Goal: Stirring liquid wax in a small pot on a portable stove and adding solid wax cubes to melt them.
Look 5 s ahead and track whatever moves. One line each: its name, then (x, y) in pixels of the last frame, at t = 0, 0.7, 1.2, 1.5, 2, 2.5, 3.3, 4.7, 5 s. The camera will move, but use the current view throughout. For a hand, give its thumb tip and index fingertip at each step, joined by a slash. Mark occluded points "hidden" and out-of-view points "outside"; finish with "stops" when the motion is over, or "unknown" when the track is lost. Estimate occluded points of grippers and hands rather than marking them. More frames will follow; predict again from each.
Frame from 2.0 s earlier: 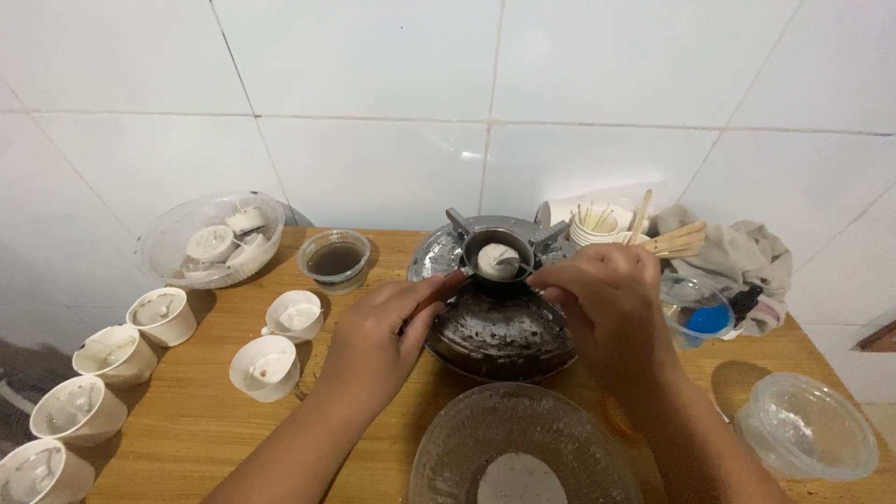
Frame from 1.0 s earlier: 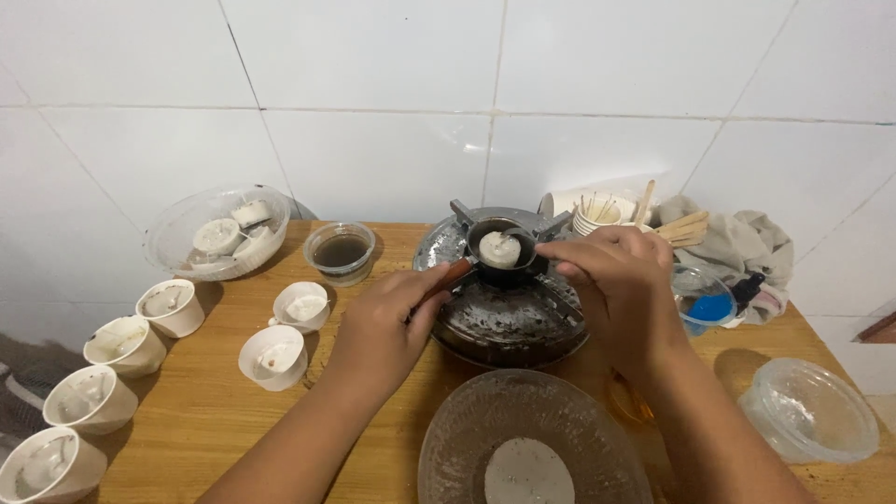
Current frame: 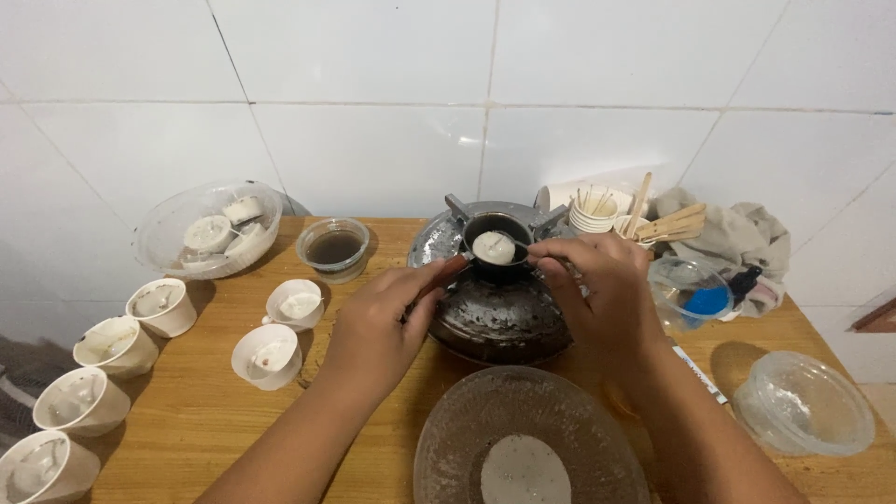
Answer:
small metal spoon: (517, 242) (520, 225) (524, 213) (518, 234) (523, 222) (516, 241) (516, 222) (545, 218) (546, 216)
right hand: (541, 253)/(533, 246) (534, 212)/(522, 223) (559, 185)/(545, 204) (546, 213)/(525, 234) (557, 215)/(535, 221) (547, 225)/(528, 246) (545, 210)/(523, 218) (603, 160)/(574, 192) (602, 157)/(575, 191)

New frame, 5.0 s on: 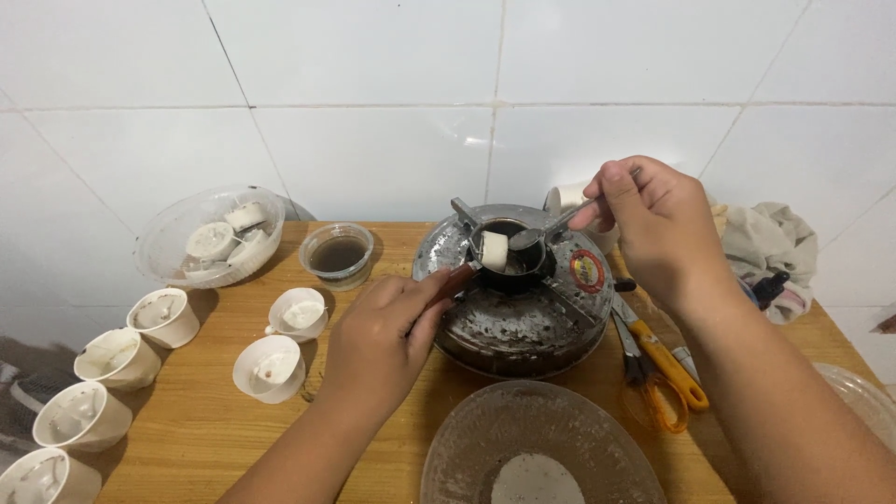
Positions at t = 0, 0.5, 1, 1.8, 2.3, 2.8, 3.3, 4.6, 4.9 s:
small metal spoon: (556, 225) (524, 220) (517, 232) (544, 246) (524, 244) (525, 234) (531, 242) (551, 234) (526, 245)
white wax chunk with wick: (493, 251) (494, 250) (506, 259) (514, 259) (508, 247) (516, 255) (514, 252) (512, 267) (515, 264)
right hand: (617, 163)/(587, 199) (562, 199)/(540, 222) (551, 229)/(537, 240) (584, 241)/(571, 251) (567, 253)/(532, 253) (561, 239)/(539, 253) (569, 213)/(565, 230) (587, 199)/(560, 227) (569, 216)/(548, 241)

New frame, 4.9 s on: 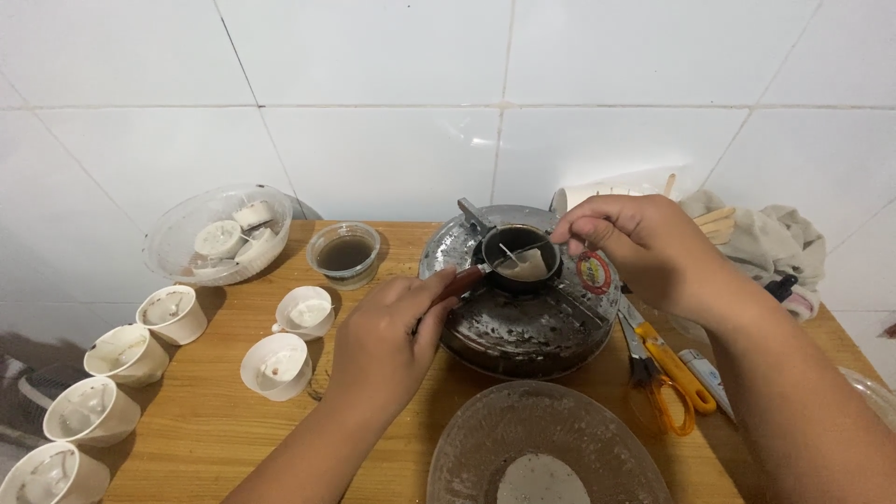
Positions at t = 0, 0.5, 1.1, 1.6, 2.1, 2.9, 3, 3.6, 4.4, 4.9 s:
small metal spoon: (533, 246) (545, 233) (567, 237) (551, 229) (551, 234) (551, 285) (548, 288) (563, 277) (566, 278) (568, 271)
right hand: (576, 219)/(555, 243) (590, 236)/(566, 238) (588, 198)/(571, 228) (593, 202)/(572, 220) (584, 214)/(564, 223) (600, 341)/(577, 322) (589, 335)/(568, 323) (600, 317)/(579, 310) (604, 321)/(588, 316) (609, 310)/(588, 309)

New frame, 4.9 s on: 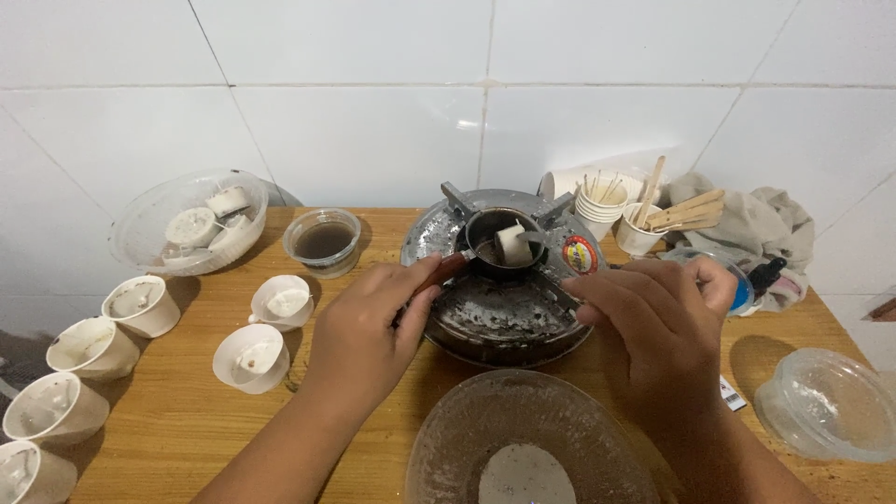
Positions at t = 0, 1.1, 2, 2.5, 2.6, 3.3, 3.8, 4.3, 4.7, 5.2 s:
small metal spoon: (550, 252) (555, 231) (546, 255) (556, 249) (555, 251) (563, 207) (548, 212) (566, 207) (569, 202) (575, 197)
white wax chunk with wick: (512, 244) (495, 237) (499, 249) stops
right hand: (592, 292)/(570, 291) (615, 273)/(593, 262) (573, 269)/(572, 252) (591, 266)/(585, 266) (585, 266)/(584, 267) (600, 179)/(599, 213) (577, 196)/(574, 224) (604, 177)/(598, 221) (615, 170)/(604, 211) (628, 165)/(612, 203)

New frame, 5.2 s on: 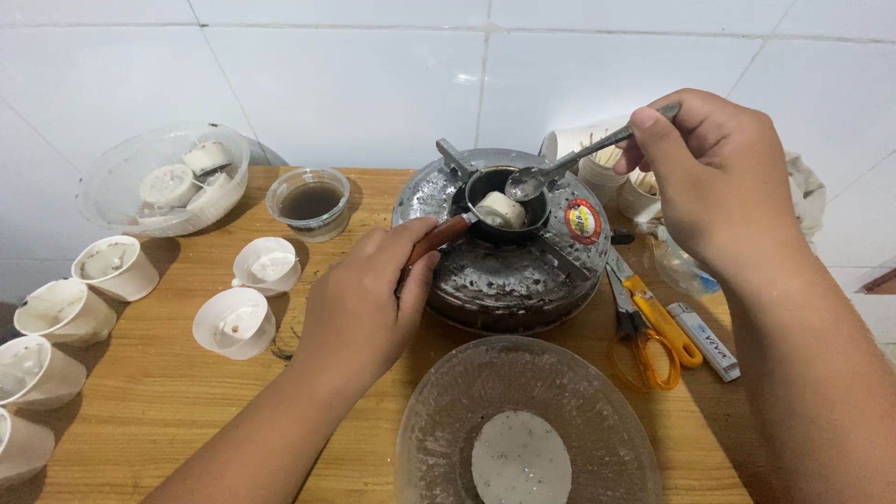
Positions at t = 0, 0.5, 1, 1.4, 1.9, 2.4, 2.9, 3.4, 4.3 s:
small metal spoon: (582, 153) (580, 146) (571, 166) (546, 161) (557, 168) (548, 205) (523, 219) (524, 205) (557, 227)
right hand: (643, 116)/(623, 159) (638, 113)/(628, 150) (619, 137)/(618, 171) (594, 151)/(591, 175) (602, 150)/(605, 182) (565, 195)/(586, 220) (552, 197)/(574, 232) (549, 186)/(573, 216) (583, 234)/(619, 294)

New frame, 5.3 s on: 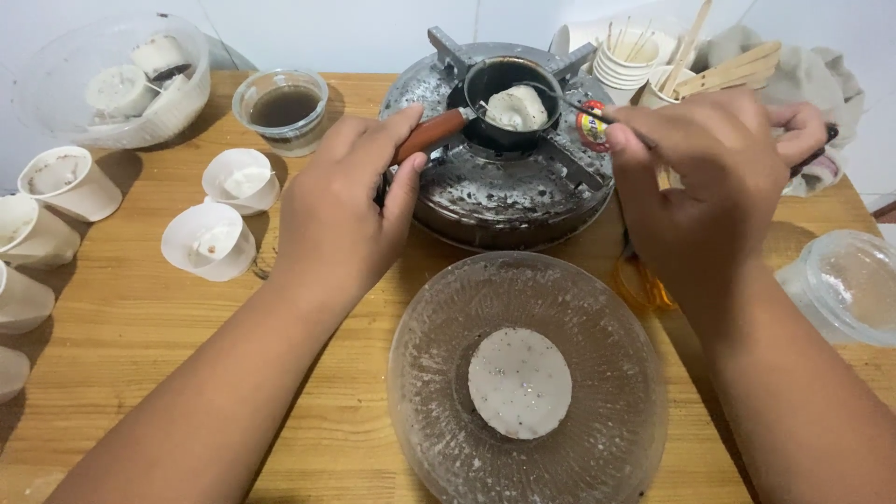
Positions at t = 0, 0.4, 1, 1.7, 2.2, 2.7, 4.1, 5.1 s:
small metal spoon: (571, 104) (573, 114) (580, 117) (582, 137) (589, 119) (586, 116) (587, 102) (587, 99)
right hand: (625, 116)/(622, 170) (597, 124)/(600, 134) (601, 131)/(638, 152) (596, 149)/(612, 167) (617, 129)/(627, 161) (629, 138)/(635, 150) (640, 129)/(654, 142) (639, 128)/(650, 147)

